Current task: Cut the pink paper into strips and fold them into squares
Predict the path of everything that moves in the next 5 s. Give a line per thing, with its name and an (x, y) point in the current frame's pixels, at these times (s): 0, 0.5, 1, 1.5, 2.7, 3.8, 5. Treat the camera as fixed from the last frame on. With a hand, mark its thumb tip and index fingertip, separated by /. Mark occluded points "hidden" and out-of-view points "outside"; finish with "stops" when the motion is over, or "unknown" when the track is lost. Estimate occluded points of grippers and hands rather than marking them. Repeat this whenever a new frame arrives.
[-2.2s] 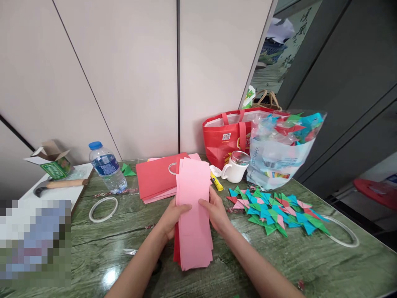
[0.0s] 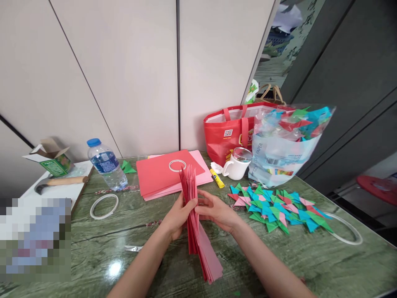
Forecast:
stack of pink and red paper strips: (196, 223) (195, 213) (182, 171) (184, 172) (182, 188) (201, 192) (186, 181)
left hand: (200, 198)/(198, 190) (190, 195)/(190, 187) (182, 185)/(172, 182) (182, 182)/(180, 179) (173, 190)/(177, 188) (189, 219)/(189, 194) (184, 202)/(167, 184)
right hand: (196, 209)/(192, 192) (203, 195)/(197, 186) (192, 188)/(195, 171) (191, 192)/(190, 191) (192, 197)/(191, 188) (210, 180)/(205, 173) (188, 194)/(198, 178)

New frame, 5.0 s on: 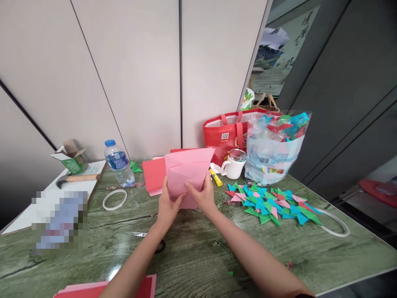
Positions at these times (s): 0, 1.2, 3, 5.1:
stack of pink and red paper strips: (187, 175) (188, 194) (184, 184) (181, 176)
left hand: (185, 193)/(170, 178) (179, 185)/(176, 181) (177, 189)/(175, 191) (180, 194)/(176, 184)

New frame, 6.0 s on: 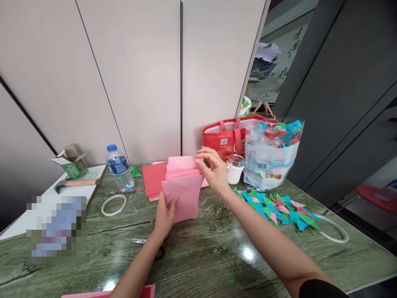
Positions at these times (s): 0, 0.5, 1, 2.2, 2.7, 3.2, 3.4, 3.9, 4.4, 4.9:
stack of pink and red paper strips: (183, 190) (182, 196) hidden (181, 190) (180, 191) (181, 191) (181, 190) (181, 191) (181, 189) (181, 199)
pink paper strip: (184, 162) (192, 155) (190, 216) hidden hidden hidden hidden hidden hidden hidden
right hand: (199, 161)/(196, 157) (221, 135)/(217, 132) (195, 181)/(199, 181) (186, 199)/(192, 189) (186, 197)/(191, 187) (186, 197)/(191, 187) (185, 198)/(191, 187) (185, 198)/(190, 187) (183, 202)/(191, 188) (186, 208)/(186, 191)

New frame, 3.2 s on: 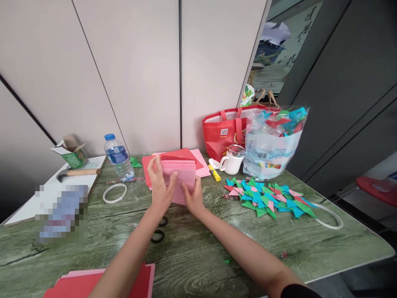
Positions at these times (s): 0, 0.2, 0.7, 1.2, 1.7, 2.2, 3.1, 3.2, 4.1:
stack of pink and red paper strips: (179, 179) (178, 178) (179, 179) (179, 177) (178, 187) (179, 197) (186, 192) (185, 194) (179, 199)
black-handled scissors: (155, 230) (155, 230) (155, 230) (155, 230) (155, 230) (155, 230) (131, 217) (129, 216) (142, 204)
left hand: (176, 172)/(158, 155) (178, 171)/(168, 154) (179, 169)/(173, 155) (181, 170)/(171, 155) (170, 181)/(165, 169) (171, 189)/(173, 184) unknown
right hand: (184, 185)/(189, 175) (183, 186)/(189, 175) (183, 186)/(188, 175) (181, 190)/(189, 176) (183, 195)/(184, 180) (188, 205)/(189, 195) (191, 199)/(194, 193) (191, 200)/(194, 193) (186, 206)/(189, 198)

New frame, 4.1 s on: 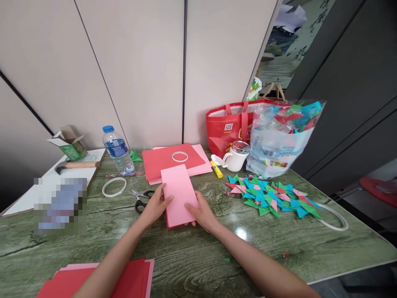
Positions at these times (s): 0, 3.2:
left hand: (171, 195)/(168, 184) (181, 229)/(185, 209)
right hand: (186, 203)/(189, 195) (205, 181)/(198, 180)

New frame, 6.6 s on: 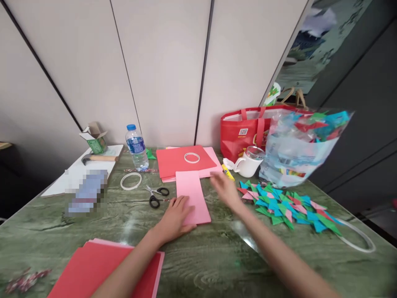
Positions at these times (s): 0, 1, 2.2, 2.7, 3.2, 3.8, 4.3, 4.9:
pink paper strip: hidden hidden (189, 188) (191, 198) (195, 194) (192, 203) (192, 203) (195, 203)
left hand: (195, 227)/(197, 208) (191, 226)/(196, 206) (188, 217)/(189, 210) (181, 205)/(184, 204) (187, 185)/(188, 188) (184, 192)/(186, 193) (185, 192)/(187, 194) (187, 193)/(191, 195)
right hand: (209, 181)/(208, 177) (194, 179)/(191, 171) (197, 206)/(192, 200) (200, 203)/(197, 203) (204, 190)/(201, 186) (199, 197)/(198, 194) (201, 195)/(200, 194) (202, 193)/(200, 192)

